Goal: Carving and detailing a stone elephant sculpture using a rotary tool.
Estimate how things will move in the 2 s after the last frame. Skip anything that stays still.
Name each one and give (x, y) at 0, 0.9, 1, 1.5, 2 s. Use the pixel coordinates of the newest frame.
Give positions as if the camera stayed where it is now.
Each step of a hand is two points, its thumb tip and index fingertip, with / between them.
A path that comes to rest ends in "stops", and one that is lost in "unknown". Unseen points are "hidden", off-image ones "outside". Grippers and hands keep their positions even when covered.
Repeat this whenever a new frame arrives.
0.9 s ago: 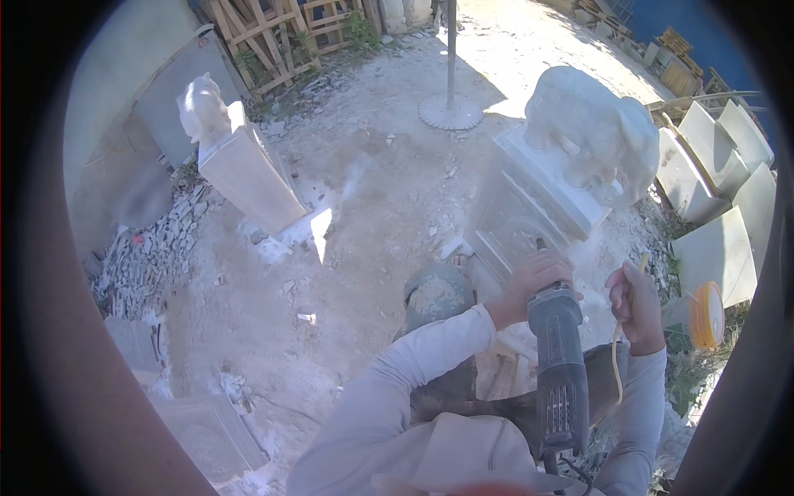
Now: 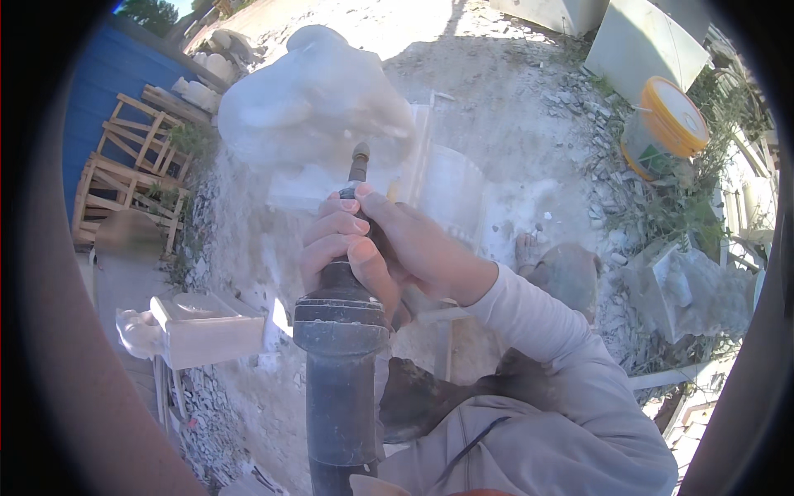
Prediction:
dark gray rotary grinder: (342, 325) (353, 309) (352, 309) (347, 318) (332, 345)
thin yellow hose: (392, 195) (382, 177) (383, 176) (380, 177) (357, 198)
left hand: (368, 246)/(350, 237) (373, 224)/(348, 223) (370, 224)/(348, 224) (370, 232)/(345, 230) (337, 257)/(322, 262)
right hand: (362, 190)/(345, 225) (359, 179)/(333, 205) (358, 179)/(334, 206) (353, 180)/(331, 211) (332, 196)/(324, 250)

